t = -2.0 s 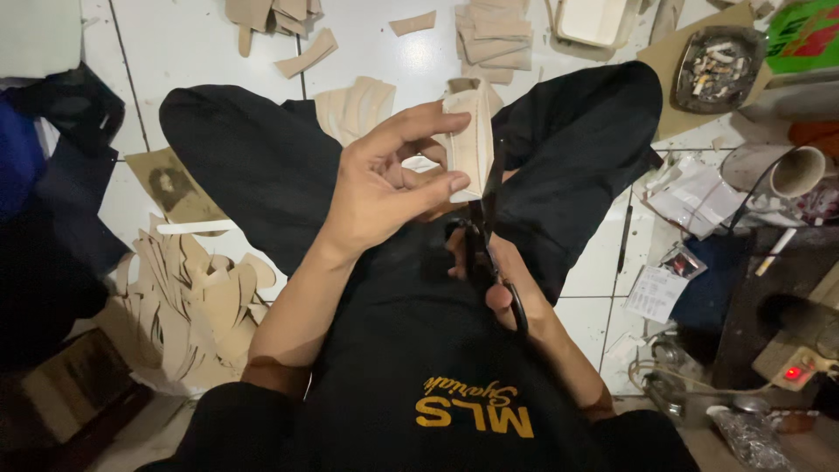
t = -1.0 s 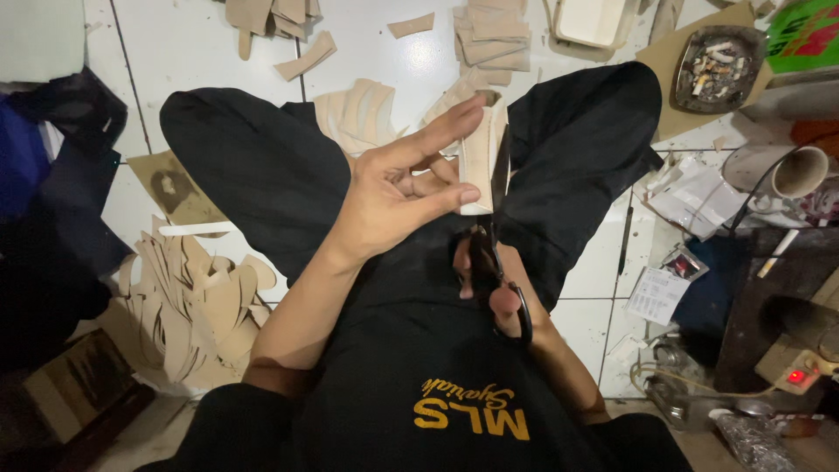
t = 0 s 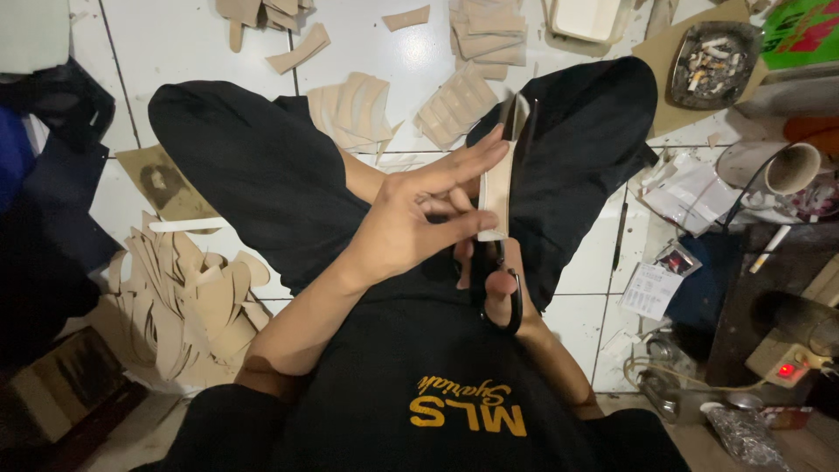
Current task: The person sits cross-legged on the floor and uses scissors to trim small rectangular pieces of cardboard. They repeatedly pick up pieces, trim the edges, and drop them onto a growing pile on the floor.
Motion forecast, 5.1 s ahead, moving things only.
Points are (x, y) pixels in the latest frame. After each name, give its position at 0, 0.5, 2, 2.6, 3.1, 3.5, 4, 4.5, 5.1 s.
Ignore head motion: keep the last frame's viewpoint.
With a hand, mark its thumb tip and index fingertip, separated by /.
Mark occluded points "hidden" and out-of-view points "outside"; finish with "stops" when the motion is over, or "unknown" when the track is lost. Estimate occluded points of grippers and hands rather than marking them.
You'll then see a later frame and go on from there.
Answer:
large black scissors: (506, 223) (503, 223) (474, 238) (475, 233) (543, 179) (561, 139) (471, 217) (471, 236) (471, 235)
small beige cardboard piece: (496, 186) (494, 192) (428, 192) (426, 188) (457, 139) (470, 172) (424, 135) (441, 151) (444, 152)
left hand: (493, 227)/(502, 150) (492, 228)/(501, 156) (449, 200)/(454, 208) (451, 196)/(453, 209) (439, 149)/(442, 135) (460, 201)/(452, 163) (423, 158)/(405, 107) (443, 179)/(427, 131) (446, 178)/(430, 130)
right hand: (511, 291)/(462, 260) (507, 284)/(444, 228) (507, 305)/(446, 251) (491, 300)/(474, 280) (485, 230)/(485, 206) (471, 195)/(501, 172) (482, 278)/(431, 233) (504, 291)/(436, 258) (500, 304)/(450, 277)

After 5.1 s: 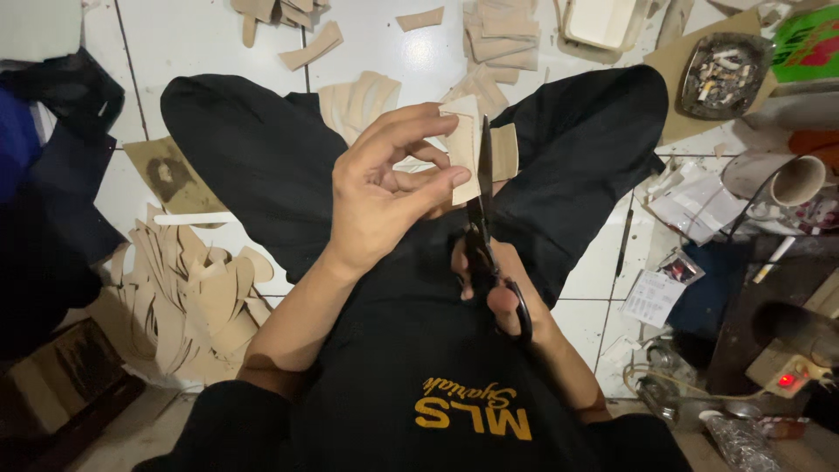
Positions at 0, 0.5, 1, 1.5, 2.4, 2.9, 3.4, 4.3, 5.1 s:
large black scissors: (485, 233) (494, 231) (496, 224) (473, 227) (474, 219) (534, 187) (544, 197) (516, 204) (497, 227)
small beige cardboard piece: (463, 149) (483, 173) (487, 174) (447, 154) (435, 170) (404, 95) (424, 14) stops
small beige cardboard piece: (503, 151) (503, 151) (503, 151) (503, 151) (503, 151) (503, 151) (503, 151) (479, 97) (452, 74)
left hand: (463, 176)/(450, 127) (480, 192)/(472, 148) (479, 193)/(477, 148) (438, 165)/(450, 164) (453, 169)/(459, 179) (394, 98)/(413, 92) (406, 18)/outside (459, 93)/(462, 75) (430, 112)/(414, 58)
right hand: (515, 303)/(461, 275) (527, 299)/(460, 269) (503, 293)/(467, 269) (488, 304)/(447, 243) (495, 292)/(456, 271) (532, 209)/(503, 223) (548, 210)/(516, 227) (520, 252)/(485, 235) (505, 274)/(460, 236)

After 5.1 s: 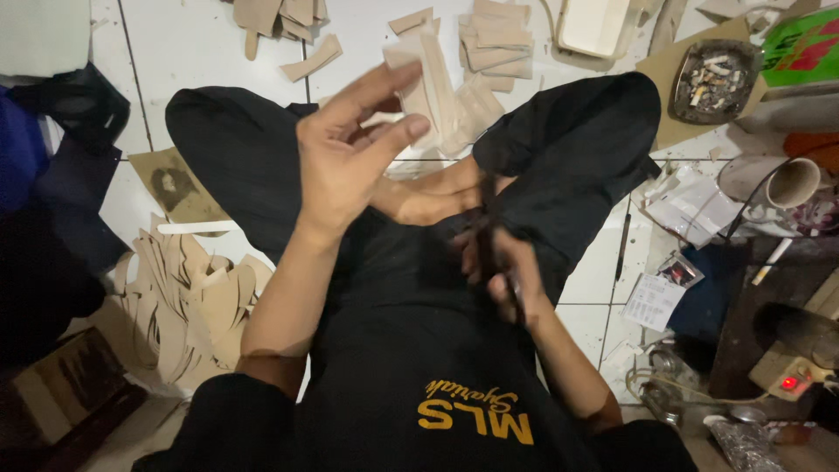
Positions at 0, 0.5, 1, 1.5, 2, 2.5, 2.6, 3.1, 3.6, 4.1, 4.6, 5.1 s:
large black scissors: (492, 233) (480, 225) (480, 231) (485, 235) (484, 232) (484, 245) (488, 247) (486, 227) (475, 233) (478, 234) (569, 158) (533, 161)
small beige cardboard piece: (422, 89) (458, 141) (460, 147) (462, 151) (464, 152) (479, 172) (483, 179) (474, 186) (433, 216) (433, 221) (489, 156) (459, 200)
left hand: (423, 122)/(407, 71) (462, 183)/(451, 116) (464, 186)/(458, 114) (463, 192)/(458, 116) (470, 196)/(465, 106) (482, 216)/(474, 124) (484, 224)/(479, 132) (474, 170)/(467, 160) (458, 195)/(453, 195) (455, 197)/(448, 196) (457, 175)/(452, 161) (469, 201)/(472, 201)
right hand: (499, 279)/(456, 243) (503, 291)/(439, 233) (507, 298)/(443, 247) (514, 289)/(454, 267) (504, 303)/(467, 281) (509, 308)/(462, 283) (499, 307)/(447, 257) (489, 321)/(451, 276) (492, 323)/(445, 252) (488, 320)/(472, 285) (478, 221)/(503, 195) (455, 224)/(488, 201)

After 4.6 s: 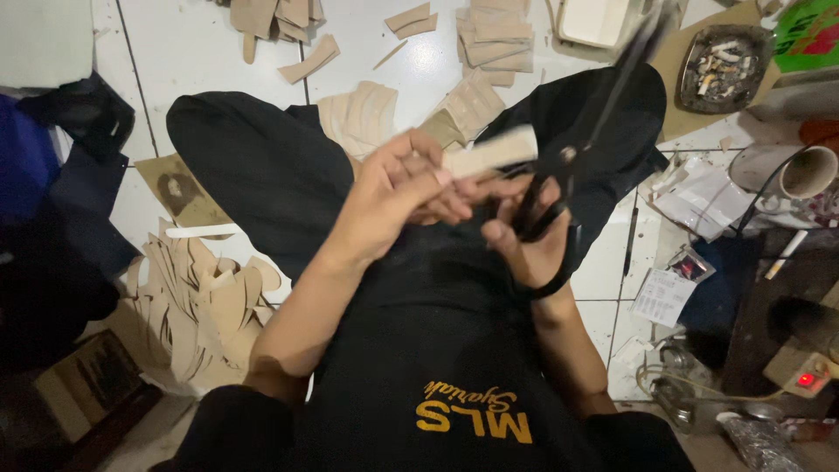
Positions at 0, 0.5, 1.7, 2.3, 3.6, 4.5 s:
large black scissors: (569, 155) (532, 158) (481, 236) (507, 210) (473, 235) (474, 227)
small beige cardboard piece: (488, 155) (457, 200) (424, 193) (432, 178) (434, 147) (449, 168)
left hand: (454, 176)/(449, 161) (466, 202)/(469, 202) (449, 196)/(451, 203) (459, 168)/(465, 166) (434, 175)/(423, 130) (452, 180)/(438, 142)
right hand: (477, 222)/(503, 194) (455, 224)/(488, 200) (520, 319)/(459, 247) (504, 266)/(499, 258) (469, 312)/(438, 247) (496, 321)/(447, 262)

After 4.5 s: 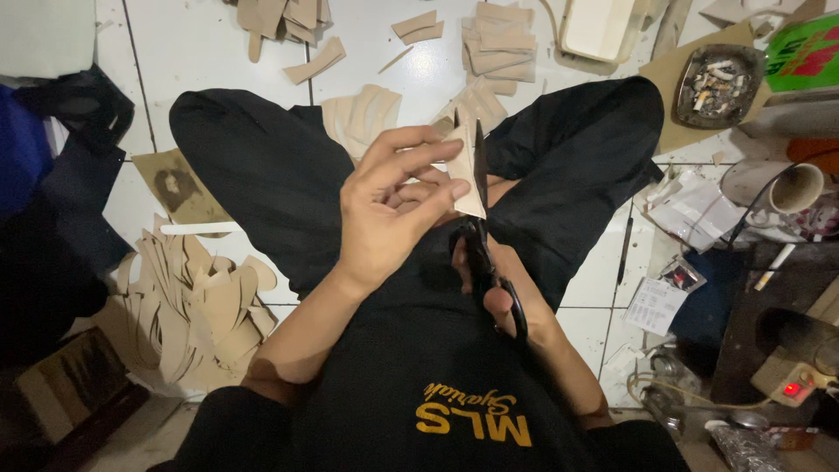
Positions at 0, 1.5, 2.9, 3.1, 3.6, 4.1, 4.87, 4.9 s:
large black scissors: (480, 231) (551, 186) (570, 142) (505, 231) (471, 230) (477, 238) stops
small beige cardboard piece: (464, 170) (424, 53) stops
small beige cardboard piece: (447, 134) (447, 134) (450, 154) (384, 91) (447, 144) (452, 147) (454, 170) (454, 170)
left hand: (464, 183)/(452, 145) (418, 54)/(413, 58) (438, 176)/(442, 156) (393, 132)/(382, 97) (448, 187)/(430, 126) (454, 191)/(436, 125) (457, 187)/(449, 138) (457, 187)/(449, 138)
right hand: (501, 324)/(451, 265) (557, 198)/(522, 215) (480, 186)/(518, 171) (496, 254)/(479, 223) (491, 294)/(438, 244) (511, 309)/(458, 276) (505, 307)/(461, 282) (505, 308)/(464, 286)

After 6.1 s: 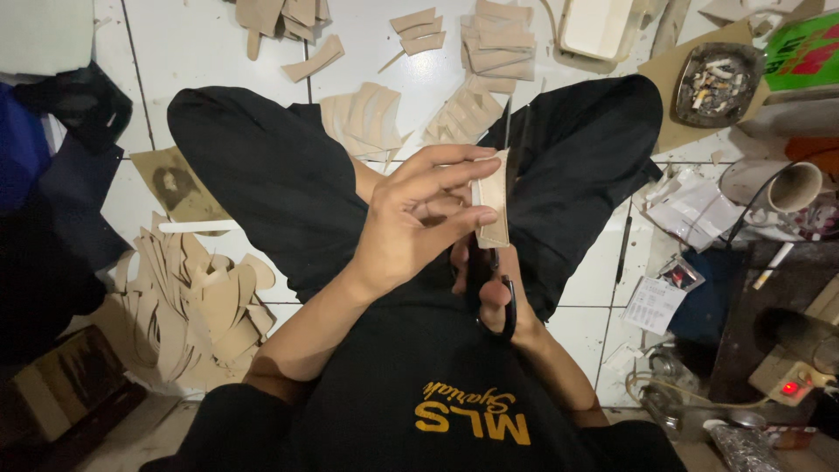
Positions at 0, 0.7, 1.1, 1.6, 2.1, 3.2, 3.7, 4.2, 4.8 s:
large black scissors: (501, 236) (491, 220) (469, 238) (469, 235) (470, 239) (573, 145) (482, 231) (483, 232) (490, 244)
small beige cardboard piece: (490, 199) (457, 181) (417, 190) (424, 192) (420, 194) (463, 158) (460, 155) (462, 167) (482, 195)
left hand: (491, 214)/(493, 164) (467, 198)/(469, 173) (433, 193)/(426, 206) (447, 199)/(442, 215) (455, 201)/(441, 221) (464, 173)/(464, 142) (459, 176)/(451, 127) (461, 186)/(451, 133) (478, 196)/(470, 154)
right hand: (504, 303)/(460, 262) (491, 298)/(457, 272) (499, 321)/(453, 262) (497, 321)/(452, 263) (486, 315)/(476, 284) (509, 190)/(505, 175) (509, 314)/(443, 248) (503, 315)/(451, 268) (492, 304)/(453, 275)

